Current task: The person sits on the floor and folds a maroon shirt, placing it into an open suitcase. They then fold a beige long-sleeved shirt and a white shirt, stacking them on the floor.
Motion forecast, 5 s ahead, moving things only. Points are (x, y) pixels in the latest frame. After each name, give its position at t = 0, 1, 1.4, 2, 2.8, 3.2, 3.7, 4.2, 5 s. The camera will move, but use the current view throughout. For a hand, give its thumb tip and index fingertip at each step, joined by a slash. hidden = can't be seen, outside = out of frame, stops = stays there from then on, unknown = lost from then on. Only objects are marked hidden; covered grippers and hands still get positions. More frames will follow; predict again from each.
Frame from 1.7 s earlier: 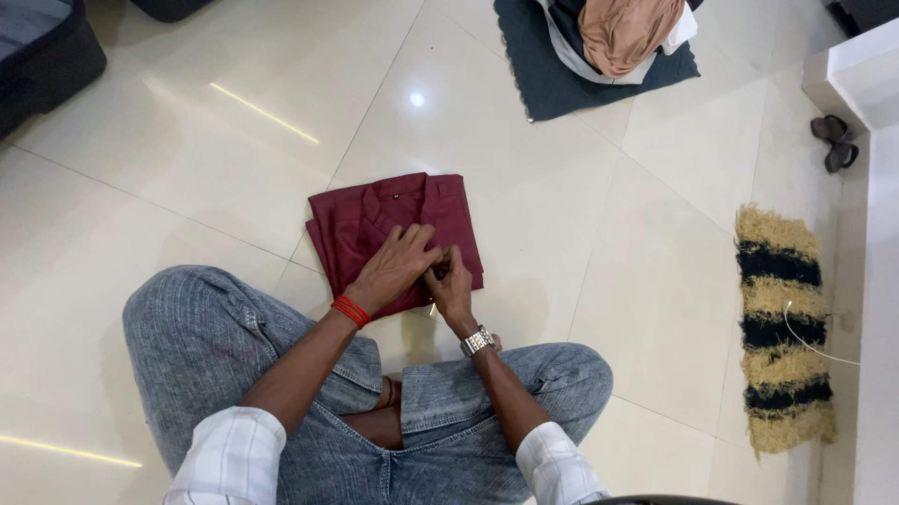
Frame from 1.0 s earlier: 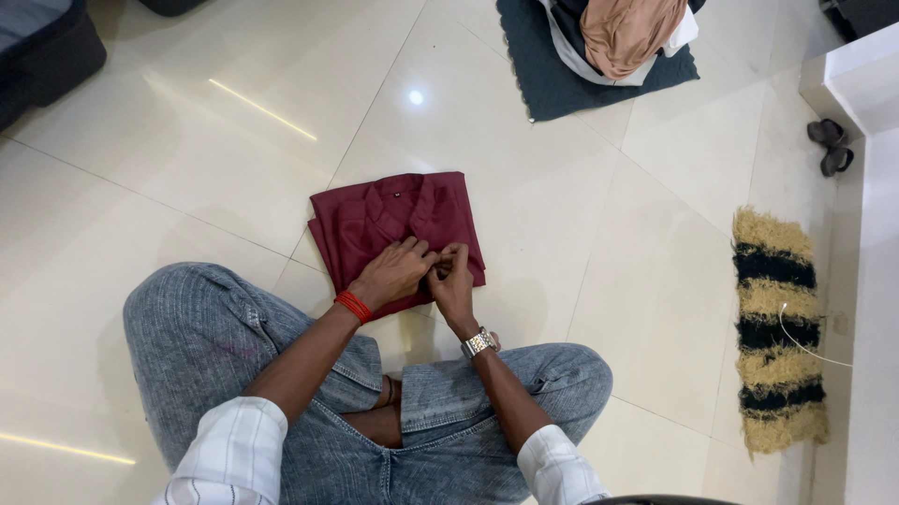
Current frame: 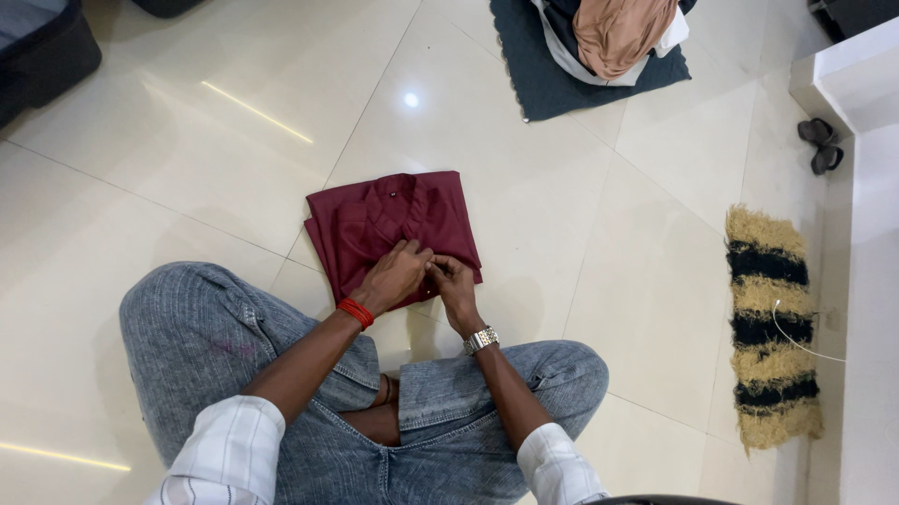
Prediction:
left hand: (423, 268)/(423, 259) (425, 262)/(424, 258) (414, 264)/(438, 252) (421, 259)/(421, 255) (414, 261)/(432, 250) (412, 260)/(432, 252) (389, 238)/(405, 217) (414, 251)/(424, 223) (392, 239)/(379, 226)
right hand: (428, 265)/(424, 262) (429, 259)/(424, 254) (432, 261)/(427, 258) (427, 262)/(429, 259) (428, 262)/(428, 256) (426, 262)/(426, 256) (431, 270)/(428, 246) (435, 267)/(435, 255) (417, 280)/(430, 248)

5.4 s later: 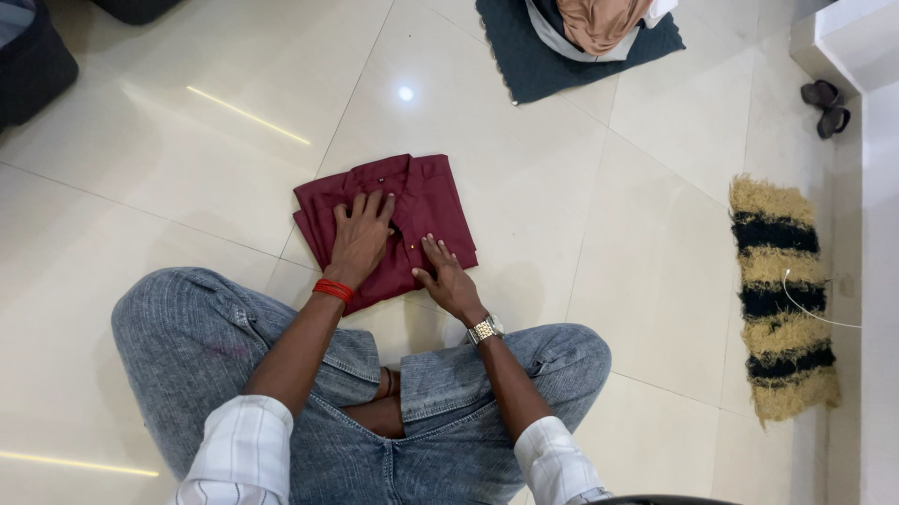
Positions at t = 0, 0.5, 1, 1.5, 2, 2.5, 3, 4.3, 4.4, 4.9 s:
left hand: (388, 229)/(389, 199) (377, 220)/(380, 212) (411, 240)/(426, 213) (411, 247)/(421, 220) (407, 261)/(416, 235) (326, 190)/(310, 169) (341, 209)/(320, 206) (377, 233)/(372, 195) (371, 227)/(363, 187) (379, 225)/(375, 186)
right hand: (413, 271)/(426, 238) (415, 272)/(426, 236) (412, 269)/(424, 233) (416, 269)/(428, 238) (446, 243)/(452, 223) (449, 239)/(469, 220) (437, 240)/(446, 239) (416, 249)/(427, 220) (420, 247)/(433, 219) (420, 242)/(430, 214)

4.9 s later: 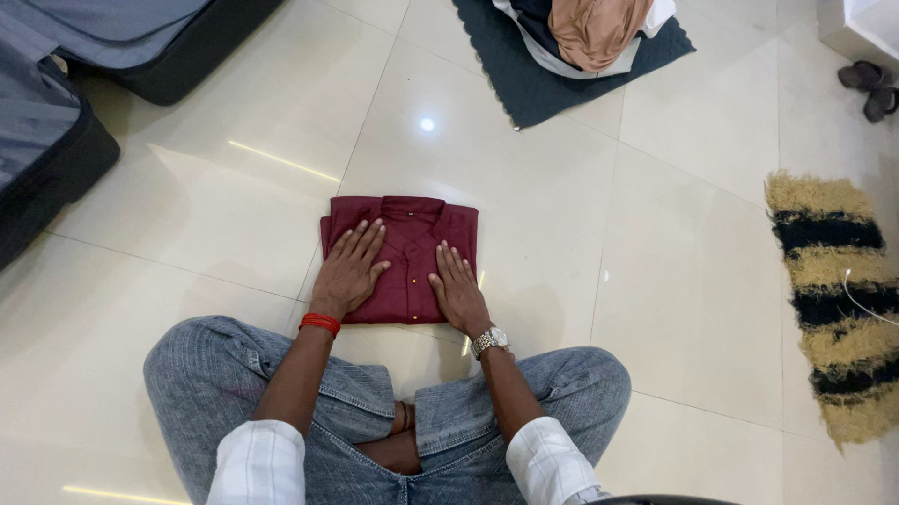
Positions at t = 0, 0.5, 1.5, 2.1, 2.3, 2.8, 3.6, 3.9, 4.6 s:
maroon shirt: (400, 260) (406, 263) (408, 259) (404, 268) (411, 260) (411, 260) (398, 243) (398, 249) (342, 136)
open dark suitcase: (56, 84) (56, 84) (56, 84) (56, 84) (56, 84) (56, 84) (56, 84) (56, 84) outside
left hand: (389, 263)/(383, 226) (423, 295)/(422, 257) (353, 249)/(329, 215) (365, 260)/(344, 251) (352, 242)/(347, 242) (348, 246)/(337, 242) (334, 232)/(327, 234) (338, 234)/(325, 235) (190, 24)/(182, 19)
right hand: (431, 276)/(440, 247) (424, 287)/(428, 258) (472, 270)/(491, 248) (449, 273)/(455, 265) (463, 265)/(464, 259) (457, 269)/(458, 268) (449, 253)/(449, 249) (442, 249)/(447, 249) (392, 112)/(392, 114)

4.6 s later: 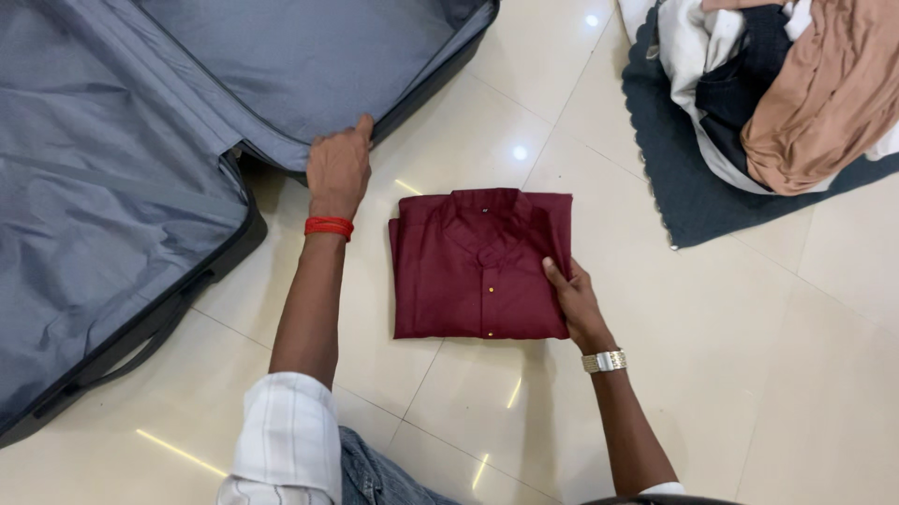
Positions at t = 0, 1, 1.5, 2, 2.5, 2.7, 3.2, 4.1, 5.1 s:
maroon shirt: (482, 267) (485, 270) (480, 239) (460, 143) (391, 87) (385, 75) (379, 104) stops
open dark suitcase: (176, 126) (261, 202) (278, 167) (278, 167) (278, 167) (278, 167) (278, 167) (278, 167) (283, 141)
left hand: (363, 142)/(357, 136) (447, 431)/(446, 378) (410, 210)/(381, 204) (390, 132)/(377, 135) (306, 53)/(293, 49) (295, 47)/(264, 2) (358, 51)/(338, 20) (341, 47)/(303, 22) (459, 363)/(450, 307)
right hand: (546, 261)/(540, 251) (581, 271)/(562, 257) (533, 216)/(544, 211) (504, 91)/(505, 83) (432, 34)/(441, 38) (434, 28)/(445, 25) (382, 42)/(379, 12) (417, 44)/(425, 14) (527, 346)/(530, 294)

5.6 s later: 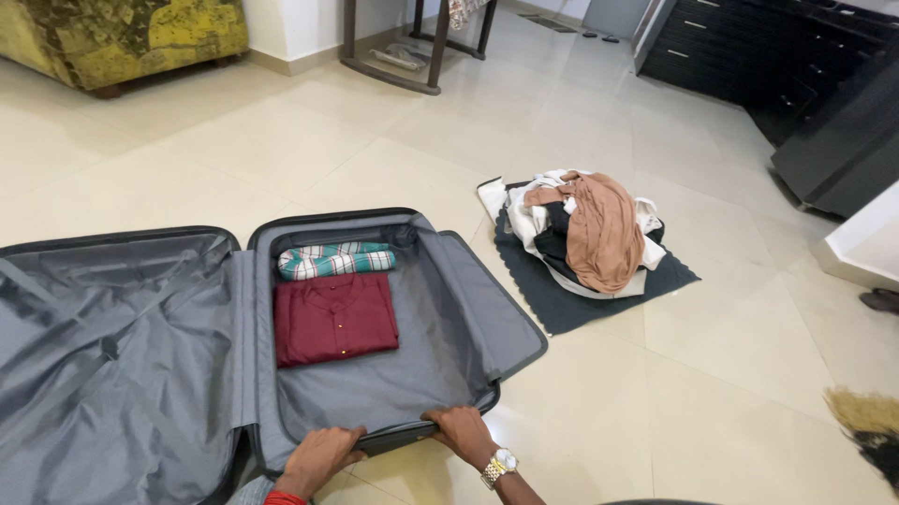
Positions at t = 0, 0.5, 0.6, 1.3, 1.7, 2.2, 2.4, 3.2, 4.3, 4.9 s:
maroon shirt: (334, 320) (334, 320) (334, 320) (334, 320) (334, 320) (334, 320) (334, 320) (278, 265) (394, 320) (612, 398)
open dark suitcase: (246, 348) (219, 325) (221, 322) (208, 326) (223, 334) (225, 344) (220, 340) (184, 306) (333, 292) (333, 292)
left hand: (364, 458)/(360, 437) (349, 410)/(336, 392) (350, 403)/(335, 386) (345, 402)/(328, 389) (349, 431)/(341, 421) (348, 441)/(340, 434) (349, 438)/(335, 422) (273, 305)/(261, 273) (363, 357)/(381, 325) (577, 435)/(586, 376)
right hand: (427, 437)/(424, 418) (459, 438)/(452, 396) (468, 447)/(463, 412) (481, 473)/(474, 455) (484, 467)/(479, 455) (457, 421)/(452, 411) (438, 390)/(434, 375) (366, 324)/(369, 315) (433, 305)/(402, 296) (669, 391)/(630, 369)

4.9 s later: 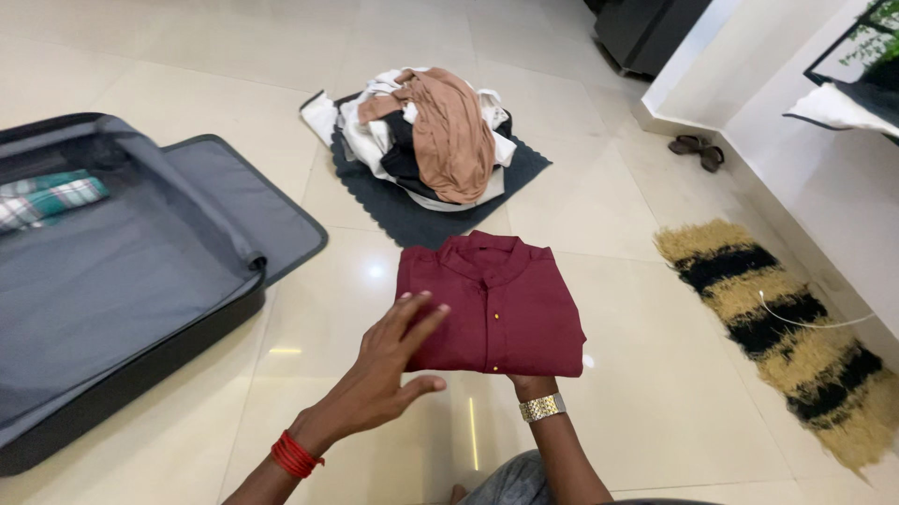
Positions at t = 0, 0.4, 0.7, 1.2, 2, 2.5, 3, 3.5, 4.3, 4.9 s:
maroon shirt: (489, 307) (505, 294) (511, 271) (527, 289) (529, 280) stops
beige long-sleeved shirt: (448, 135) (448, 135) (448, 135) (448, 135) (448, 135) (448, 135) (444, 126) (409, 57) (354, 275) (366, 179)
left hand: (437, 379)/(436, 308) (426, 268)/(440, 282) (469, 259)/(451, 216) (483, 274)/(472, 257) (511, 275)/(515, 260) (467, 182)/(471, 169) (460, 178)/(465, 174) outside outside (26, 9)/outside
right hand: (534, 288)/(496, 277) (556, 282)/(524, 276) (578, 273)/(548, 269) (564, 303)/(575, 303) (542, 296)/(549, 279) (544, 298)/(555, 284) (545, 299)/(556, 285) (542, 300)/(554, 286) (410, 257)/(408, 242) (573, 11)/outside

